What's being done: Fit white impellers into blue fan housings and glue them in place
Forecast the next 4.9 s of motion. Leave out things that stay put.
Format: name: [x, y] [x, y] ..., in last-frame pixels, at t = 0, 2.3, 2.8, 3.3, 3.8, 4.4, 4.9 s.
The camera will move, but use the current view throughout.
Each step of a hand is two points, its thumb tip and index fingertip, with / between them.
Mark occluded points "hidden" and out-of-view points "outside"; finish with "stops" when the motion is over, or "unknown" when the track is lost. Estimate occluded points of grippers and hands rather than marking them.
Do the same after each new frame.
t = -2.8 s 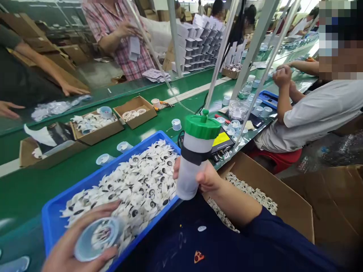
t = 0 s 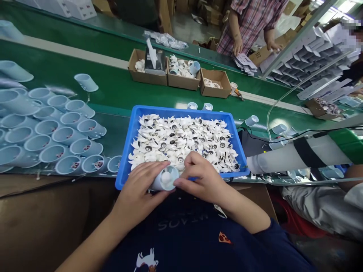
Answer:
glue dispenser bottle with green cap: [306, 153] hidden [294, 152] [292, 137] [312, 141] [291, 118] [305, 145]
light blue fan housing: [165, 178] [173, 101] stops
light blue fan housing: hidden hidden [74, 123] [94, 129] [197, 186] [207, 192] [157, 170]

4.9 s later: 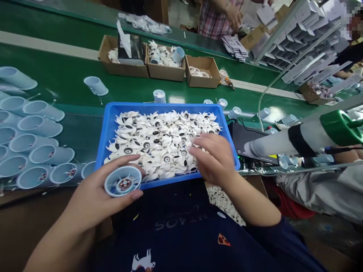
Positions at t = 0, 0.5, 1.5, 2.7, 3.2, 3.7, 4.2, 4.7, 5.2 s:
glue dispenser bottle with green cap: [299, 136] [299, 136] [299, 136] [299, 136] [294, 143] [303, 161] [305, 113] [280, 119] [307, 129]
light blue fan housing: [123, 181] [103, 193] [144, 179] [143, 155] [154, 85] [169, 96] stops
light blue fan housing: [96, 85] [96, 85] [96, 85] [96, 85] [96, 85] [139, 129] [195, 185] [202, 195] [136, 176]
white impeller: hidden [177, 141] [167, 164] [141, 157] hidden hidden hidden hidden hidden
left hand: [140, 188]/[137, 159] [127, 194]/[118, 170] [153, 188]/[150, 161] [146, 163]/[143, 140] [163, 84]/[159, 77] unknown
right hand: [189, 145]/[182, 137] [179, 145]/[174, 144] [173, 164]/[164, 161] [221, 184]/[217, 174] [281, 152]/[282, 137] [286, 168]/[278, 143] [329, 144]/[249, 102] [284, 154]/[234, 130] [212, 158]/[206, 146]

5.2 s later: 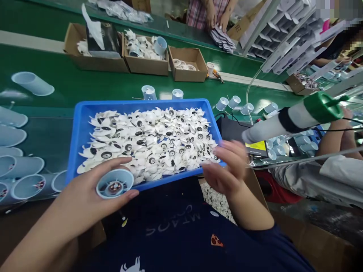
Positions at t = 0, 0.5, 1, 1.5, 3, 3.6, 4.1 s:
glue dispenser bottle with green cap: [289, 121] [289, 121] [289, 121] [289, 121] [279, 134] [277, 104] [268, 97]
light blue fan housing: [115, 183] [113, 193] [116, 189] [138, 191] [144, 97] stops
light blue fan housing: [33, 83] [33, 83] [33, 83] [33, 83] hidden [182, 196] [185, 195]
white impeller: hidden [186, 153] [165, 172] [153, 183] hidden hidden hidden
left hand: [134, 186]/[127, 161] [129, 193]/[123, 170] [130, 197]/[122, 175] [152, 202]/[149, 175] unknown
right hand: [198, 157]/[191, 145] [188, 156]/[188, 157] [169, 172]/[164, 167] [151, 193]/[154, 180] [271, 153]/[257, 121] unknown

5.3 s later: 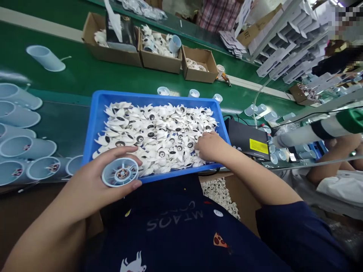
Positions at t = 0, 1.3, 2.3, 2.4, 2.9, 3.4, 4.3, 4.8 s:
glue dispenser bottle with green cap: [320, 131] [320, 131] [320, 131] [320, 131] [282, 147] [305, 157] hidden [298, 132]
light blue fan housing: [120, 173] [155, 180] [122, 48] [135, 66] [155, 80] stops
light blue fan housing: [45, 58] [45, 58] [45, 58] [45, 58] [81, 70] [131, 87] [197, 190] [135, 157]
white impeller: [197, 147] [177, 173] [114, 63] hidden hidden hidden hidden hidden
left hand: [140, 176]/[133, 150] [163, 192]/[163, 165] [122, 76]/[112, 51] [136, 75]/[130, 63] unknown
right hand: [201, 150]/[199, 151] [186, 172]/[175, 167] unknown

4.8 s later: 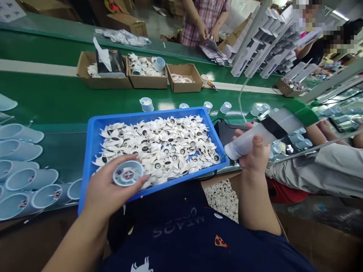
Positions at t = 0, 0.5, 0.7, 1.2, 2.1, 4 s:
glue dispenser bottle with green cap: [271, 128] [291, 121] [291, 121] [291, 121] [291, 121] [269, 145]
light blue fan housing: [128, 173] [118, 171] [120, 172] [113, 175] [167, 186] [113, 103]
white impeller: hidden hidden [199, 142] [181, 171] [170, 186] hidden
left hand: [149, 172]/[139, 159] [136, 170]/[126, 159] [139, 171]/[130, 160] [136, 173]/[123, 161] [172, 189]/[173, 173] unknown
right hand: [255, 138]/[263, 124] [203, 148]/[200, 149] [204, 146]/[201, 147] [184, 170]/[180, 164] [167, 190]/[166, 186] [255, 159]/[246, 138]

